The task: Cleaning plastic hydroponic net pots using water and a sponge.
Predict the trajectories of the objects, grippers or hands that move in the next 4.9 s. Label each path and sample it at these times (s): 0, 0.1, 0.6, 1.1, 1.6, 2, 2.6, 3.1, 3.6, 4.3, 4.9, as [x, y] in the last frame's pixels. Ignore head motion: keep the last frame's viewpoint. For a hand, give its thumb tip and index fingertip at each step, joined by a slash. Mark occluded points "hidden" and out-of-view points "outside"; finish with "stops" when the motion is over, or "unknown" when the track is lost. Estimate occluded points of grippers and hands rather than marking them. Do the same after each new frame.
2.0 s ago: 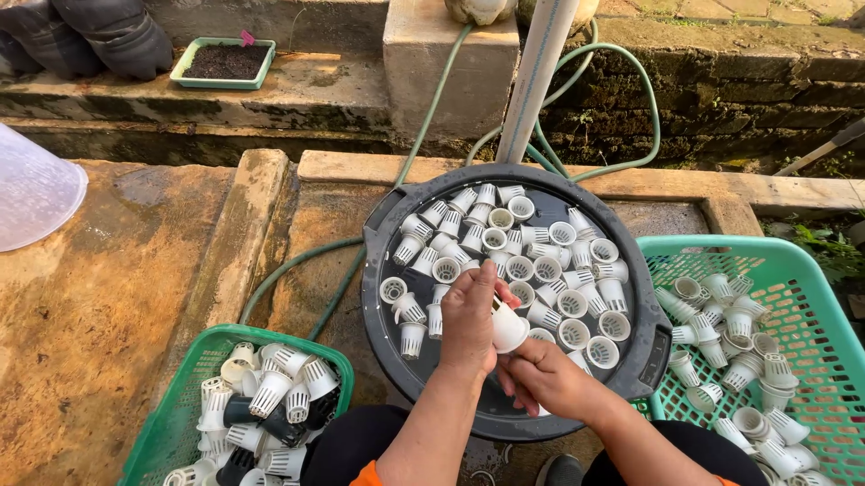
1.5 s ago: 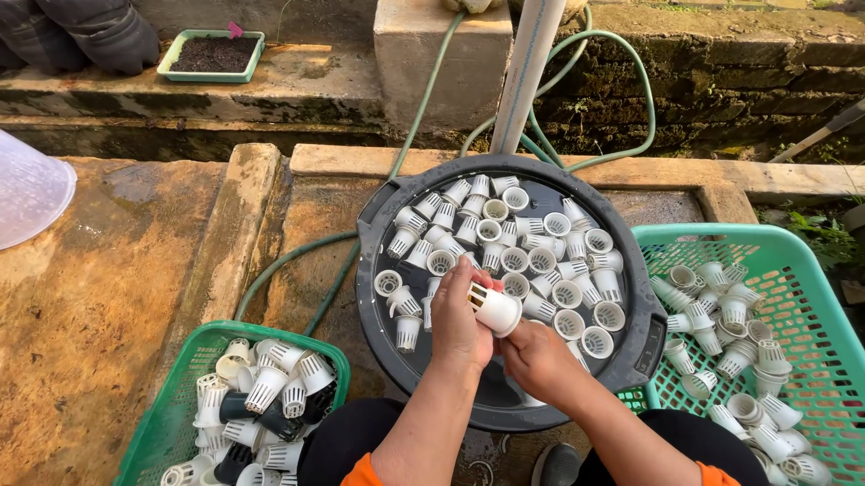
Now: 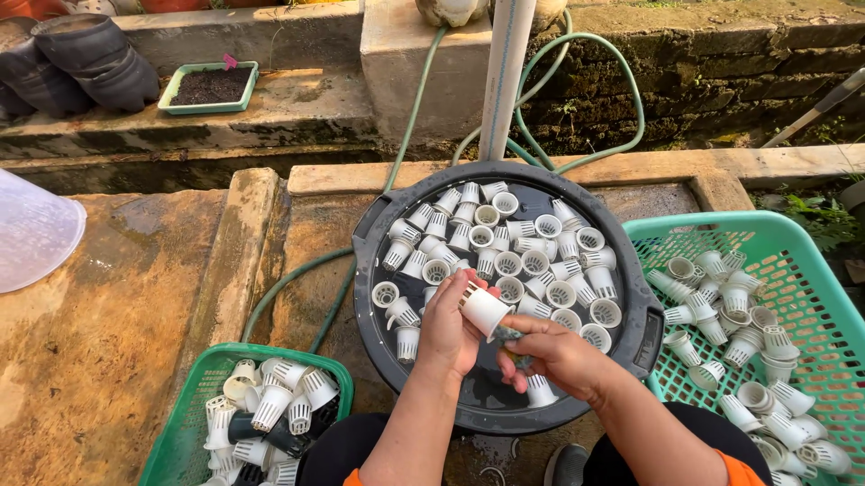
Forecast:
white plastic net pot: [482, 309] [476, 303] [482, 305] [465, 306] [451, 307] [466, 317] [463, 313] [491, 349] [478, 326] [477, 294] [310, 320]
yellow and green sponge: [508, 340] [515, 331] [537, 283] [489, 347] [501, 291] [495, 310] [486, 338] [494, 346] [500, 353] [530, 306] hidden
left hand: [457, 272]/[472, 276] [445, 272]/[464, 275] [449, 272]/[470, 274] [459, 352]/[454, 345] [435, 290]/[458, 283] [450, 306]/[451, 310] [445, 296]/[448, 305] [473, 356]/[479, 355] [459, 319]/[474, 350] [477, 310]/[464, 282] [310, 323]/[284, 298]
right hand: [512, 344]/[482, 329] [530, 343]/[494, 323] [561, 300]/[547, 286] [515, 365]/[493, 343] [493, 280]/[507, 278] [495, 343]/[491, 314] [465, 304]/[469, 310] [499, 336]/[513, 323] [480, 333]/[486, 330] [524, 311]/[517, 295] [517, 371]/[516, 362]

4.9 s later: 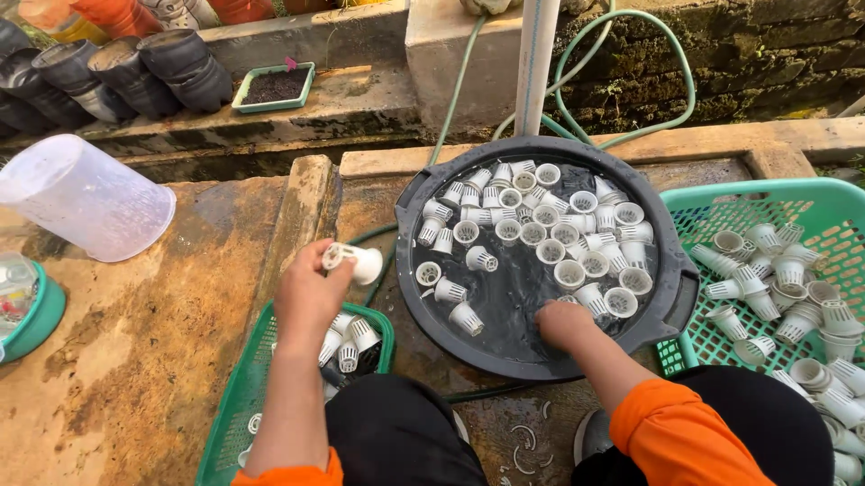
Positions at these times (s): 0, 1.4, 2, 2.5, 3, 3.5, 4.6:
yellow and green sponge: hidden [461, 286] [534, 260] [571, 250] [570, 230] [571, 218] [517, 223]
black plastic net pot: hidden hidden [505, 267] [486, 246] [509, 237] [506, 231] [516, 253]
left hand: [351, 263]/[330, 243] [301, 352]/[272, 337] [436, 261]/[419, 232] [466, 232]/[491, 229] [484, 214]/[508, 214] [486, 204]/[508, 205] [490, 234]/[520, 238]
right hand: [544, 330]/[544, 323] [448, 265]/[447, 261] [523, 265]/[521, 254] [577, 249]/[557, 212] [567, 225]/[574, 189] [574, 217]/[581, 190] [518, 233]/[521, 226]

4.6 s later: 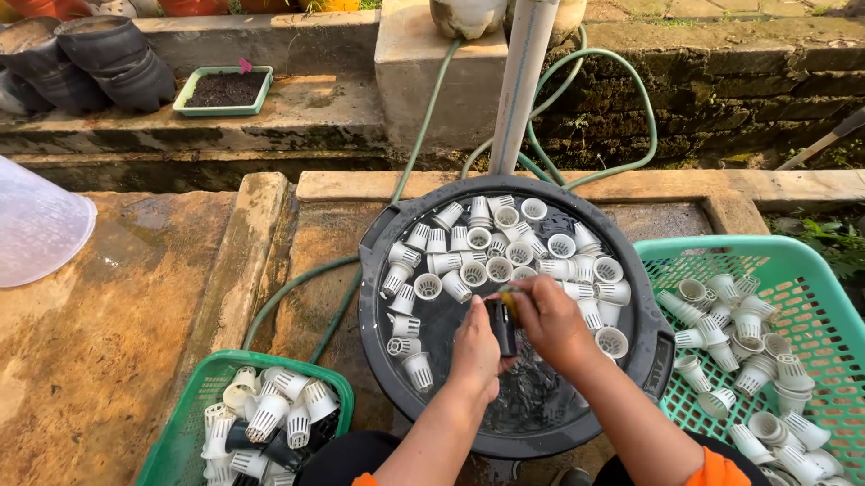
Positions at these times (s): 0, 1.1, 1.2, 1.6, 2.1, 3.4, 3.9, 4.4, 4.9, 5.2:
yellow and green sponge: [507, 300] [521, 299] [524, 304] [550, 320] [513, 333] [528, 304] [552, 295] [520, 331] [573, 304] [537, 313]
black plastic net pot: [501, 327] [487, 312] [493, 315] [494, 316] hidden [521, 334] [509, 321] [506, 312] [514, 317] [513, 328]
left hand: [474, 304]/[506, 308] [508, 307]/[501, 293] [524, 325]/[512, 299] [524, 325]/[519, 304] [480, 305]/[509, 299] [498, 299]/[523, 309] [489, 292]/[519, 294] [490, 292]/[514, 286] [503, 296]/[512, 285] [489, 302]/[515, 307]
right hand: [508, 312]/[511, 304] [531, 325]/[524, 290] [536, 320]/[531, 295] [557, 306]/[543, 287] [520, 325]/[515, 303] [533, 318]/[521, 295] [553, 294]/[552, 284] [542, 338]/[533, 314] [576, 304]/[578, 288] [545, 327]/[534, 303]

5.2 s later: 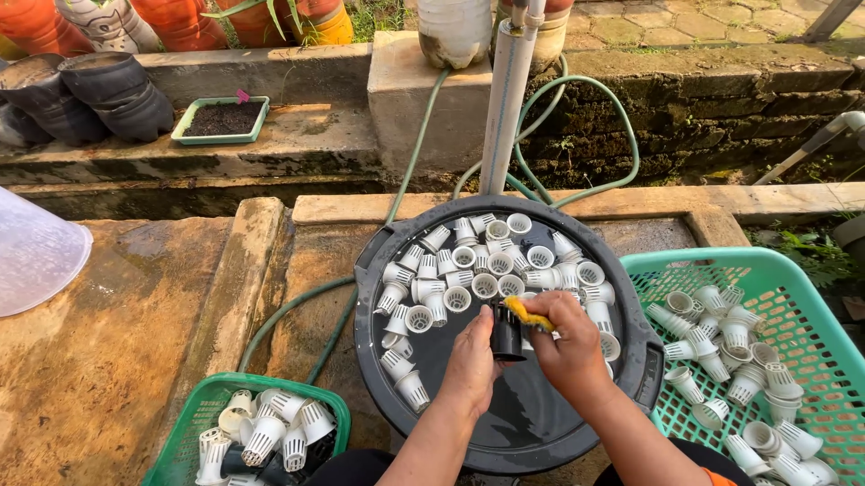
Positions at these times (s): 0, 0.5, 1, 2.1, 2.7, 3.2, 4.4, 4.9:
yellow and green sponge: [528, 317] [565, 297] [527, 318] [526, 322] [506, 346] [524, 332] [516, 361] [514, 367]
black plastic net pot: [507, 333] [515, 324] [511, 328] [482, 312] [487, 311] [486, 319] [488, 329] [477, 340]
left hand: [482, 308]/[508, 313] [520, 327]/[528, 316] [513, 331]/[511, 291] [488, 296]/[497, 300] [502, 297]/[500, 300] [455, 284]/[466, 289] [454, 288]/[465, 290] [423, 285]/[469, 304]
right hand: [537, 331]/[525, 307] [574, 294]/[571, 281] [538, 332]/[525, 301] [503, 360]/[501, 331] [517, 355]/[500, 339] [522, 342]/[526, 322] [516, 373]/[500, 363] [512, 372]/[497, 352]

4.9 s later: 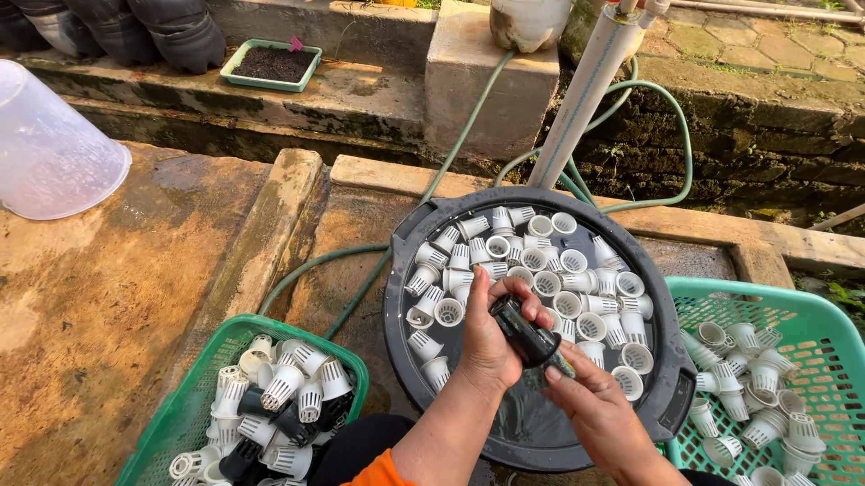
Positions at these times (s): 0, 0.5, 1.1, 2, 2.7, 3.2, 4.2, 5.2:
yellow and green sponge: [554, 366] [546, 380] [536, 371] [543, 360] [538, 345] [548, 347] [530, 340] [534, 354]
black plastic net pot: [524, 332] [528, 341] [533, 333] [551, 320] [530, 308] [533, 315] [442, 287] hidden
left hand: [477, 265]/[522, 294] [469, 263]/[537, 308] [486, 277]/[520, 290] [533, 291]/[542, 272] [519, 288]/[516, 282] [524, 295]/[523, 276] [461, 273]/[460, 287] [516, 357]/[496, 342]
right hand: [551, 371]/[538, 348] [538, 390]/[522, 383] [548, 368]/[542, 377] [547, 366]/[533, 368] [545, 355]/[526, 337] [551, 353]/[528, 326] [558, 355]/[537, 327] [544, 371]/[539, 359]

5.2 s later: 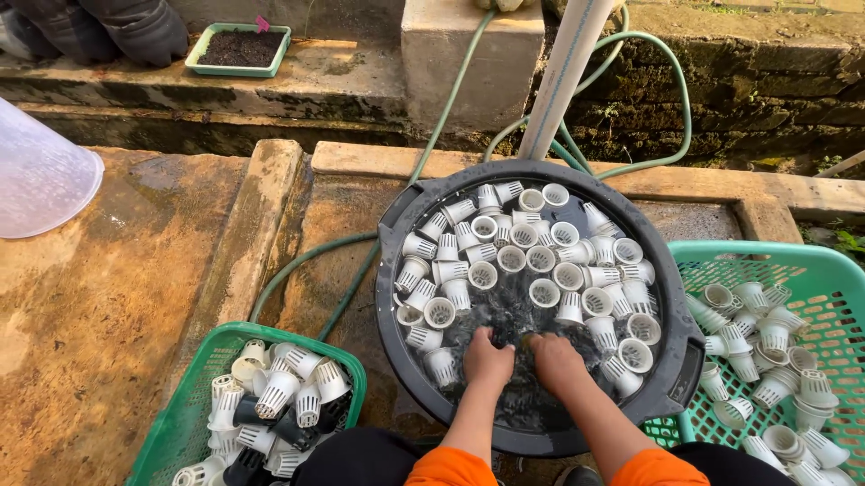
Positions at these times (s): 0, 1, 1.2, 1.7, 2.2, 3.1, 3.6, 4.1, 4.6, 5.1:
yellow and green sponge: [530, 340] [528, 350] [515, 343] [516, 346] hidden hidden [569, 324] [629, 316] [604, 279] [551, 292]
black plastic net pot: hidden [496, 335] [502, 326] [506, 342] [496, 321] [255, 476] hidden hidden hidden hidden
white plastic net pot: [442, 366] [442, 366] [442, 366] [442, 366] [442, 366] [442, 366] [442, 366] [475, 363] [536, 297] [545, 325]
left hand: [511, 346]/[490, 332] [488, 318]/[472, 319] [495, 303]/[497, 305] [500, 342]/[498, 322] [502, 327]/[488, 302] [261, 460]/[228, 438] [464, 373]/[459, 347] [483, 389]/[463, 344] [535, 308]/[521, 292] [566, 339]/[545, 294]
right hand: [541, 357]/[535, 345] [510, 333]/[517, 333] [497, 350]/[505, 345] [506, 352]/[513, 339] [532, 384]/[525, 356] [540, 336]/[552, 344] [556, 336]/[560, 312] [604, 321]/[628, 282] [619, 288]/[615, 252] [564, 297]/[566, 286]

